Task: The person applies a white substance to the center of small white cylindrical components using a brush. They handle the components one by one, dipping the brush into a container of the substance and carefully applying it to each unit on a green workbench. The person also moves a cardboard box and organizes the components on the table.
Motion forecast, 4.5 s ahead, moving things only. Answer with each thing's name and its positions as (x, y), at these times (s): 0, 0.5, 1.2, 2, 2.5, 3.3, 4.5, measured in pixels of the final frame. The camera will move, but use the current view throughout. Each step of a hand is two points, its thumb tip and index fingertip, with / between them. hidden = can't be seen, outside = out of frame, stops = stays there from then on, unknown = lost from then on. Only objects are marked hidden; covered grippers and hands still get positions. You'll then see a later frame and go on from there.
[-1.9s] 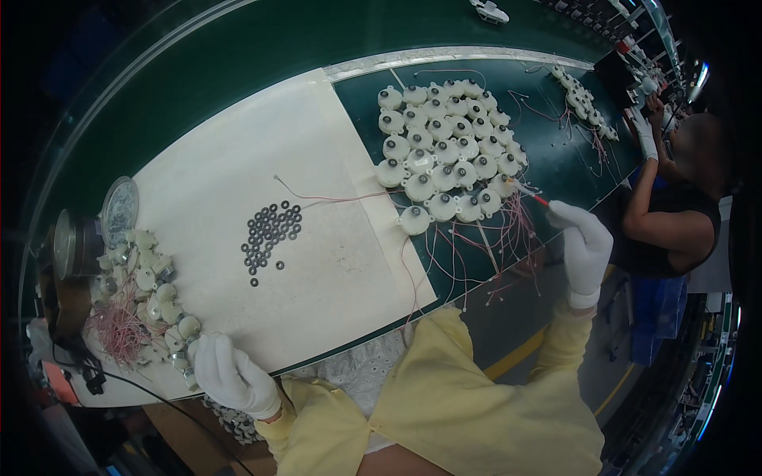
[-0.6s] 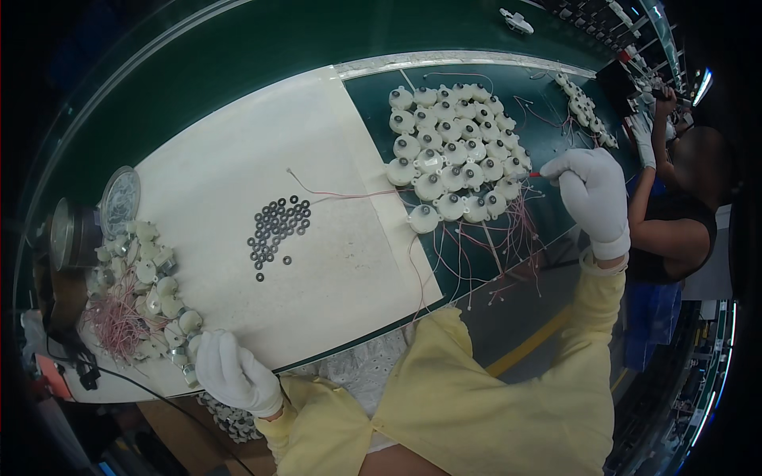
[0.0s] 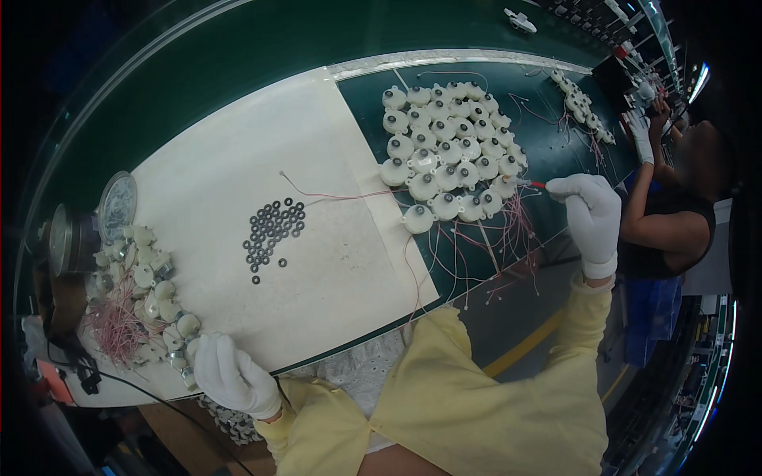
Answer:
small red-handled brush: (536, 184) (534, 189) (545, 171) (537, 168) (539, 175) (544, 177) (529, 153)
right hand: (574, 196)/(556, 185) (571, 205)/(554, 193) (576, 195)/(564, 177) (564, 194)/(554, 175) (570, 199)/(558, 182) (576, 202)/(562, 185) (560, 173)/(545, 156)

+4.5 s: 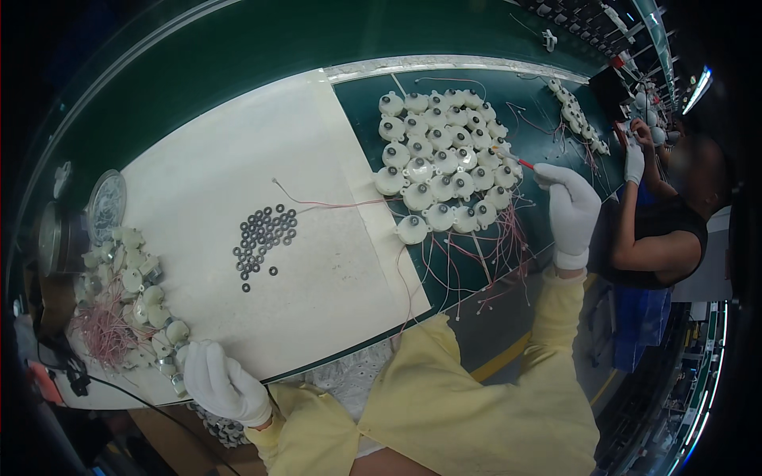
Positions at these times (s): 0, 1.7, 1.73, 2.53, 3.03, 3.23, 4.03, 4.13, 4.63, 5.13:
small red-handled brush: (525, 164) (509, 151) (511, 152) (510, 130) (503, 130) (503, 130) (511, 139) (506, 134) (505, 133) (543, 132)
right hand: (555, 185)/(541, 168) (544, 169)/(527, 156) (545, 170)/(529, 157) (543, 158)/(527, 134) (536, 155)/(519, 135) (536, 155)/(519, 135) (542, 163)/(525, 142) (540, 159)/(521, 138) (538, 156)/(521, 137) (565, 160)/(557, 139)

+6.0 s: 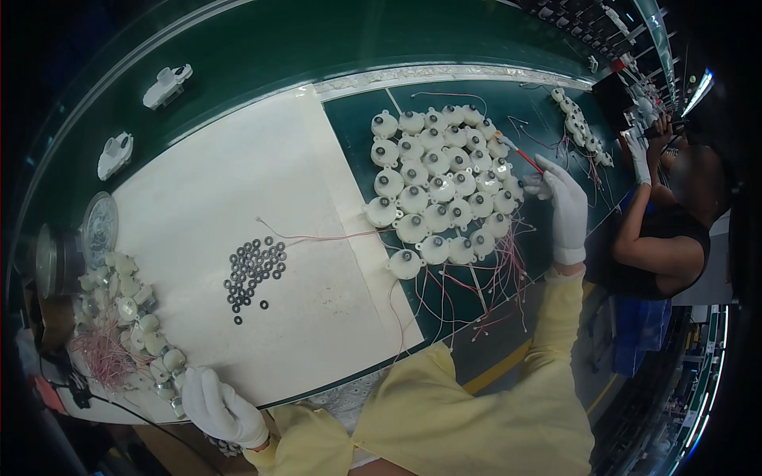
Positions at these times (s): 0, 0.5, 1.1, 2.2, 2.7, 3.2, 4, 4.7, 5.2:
small red-handled brush: (525, 156) (532, 158) (530, 157) (531, 164) (537, 162) (538, 167) (536, 186) (550, 200) (541, 202)
left hand: (215, 389)/(205, 373) (214, 389)/(204, 372) (215, 389)/(205, 373) (215, 390)/(204, 374) (214, 390)/(203, 372) (214, 390)/(202, 371) (213, 391)/(201, 372) (206, 389)/(194, 370) (200, 385)/(188, 370)
right hand: (550, 175)/(536, 158) (554, 178)/(543, 160) (555, 176)/(542, 161) (560, 179)/(545, 166) (562, 177)/(546, 164) (564, 186)/(550, 171) (565, 200)/(549, 188) (569, 230)/(563, 205) (569, 224)/(559, 203)

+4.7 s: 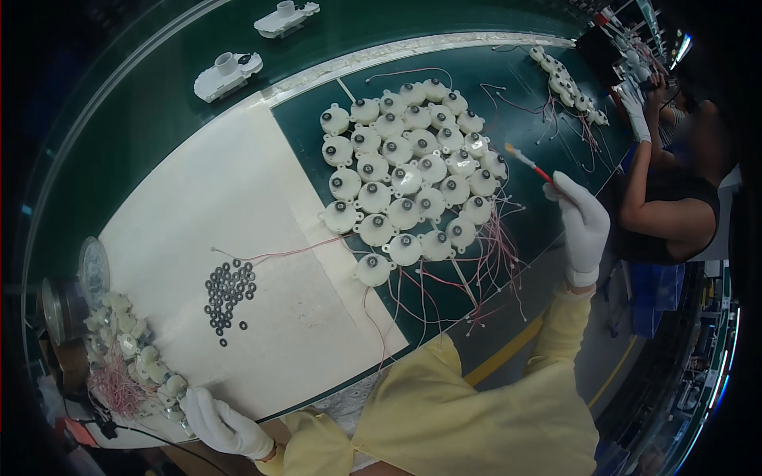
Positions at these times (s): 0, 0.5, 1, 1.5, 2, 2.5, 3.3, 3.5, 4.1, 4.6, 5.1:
small red-handled brush: (539, 171) (531, 175) (533, 178) (539, 181) (532, 177) (545, 201) (46, 335) (69, 289) (78, 294) (91, 301) (91, 301)
left hand: (211, 407)/(197, 391) (206, 404)/(192, 392) (205, 404)/(191, 392) (205, 404)/(191, 392) (206, 404)/(191, 392) (210, 415)/(189, 411) (66, 330)/(73, 310) (73, 286)/(71, 284) (114, 243)/(92, 183) (297, 237)/(270, 158) (306, 234)/(276, 147)
right hand: (565, 202)/(555, 175) (564, 196)/(550, 174) (564, 197)/(549, 176) (567, 199)/(554, 178) (564, 195)/(549, 175) (562, 243)/(554, 208) (296, 415)/(254, 401) (288, 411)/(251, 401) (332, 395)/(297, 377) (339, 374)/(314, 346) (331, 371)/(307, 348)

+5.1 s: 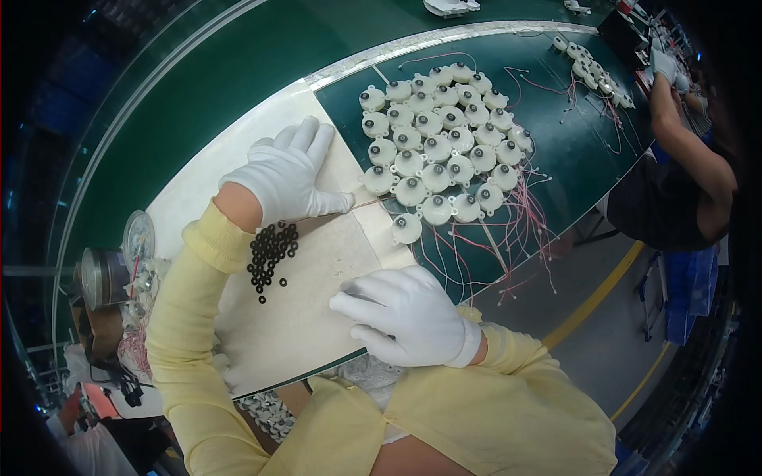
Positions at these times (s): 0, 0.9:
left hand: (348, 202)/(320, 126) (380, 177)/(354, 97)
right hand: (363, 329)/(342, 303) (364, 293)/(351, 242)

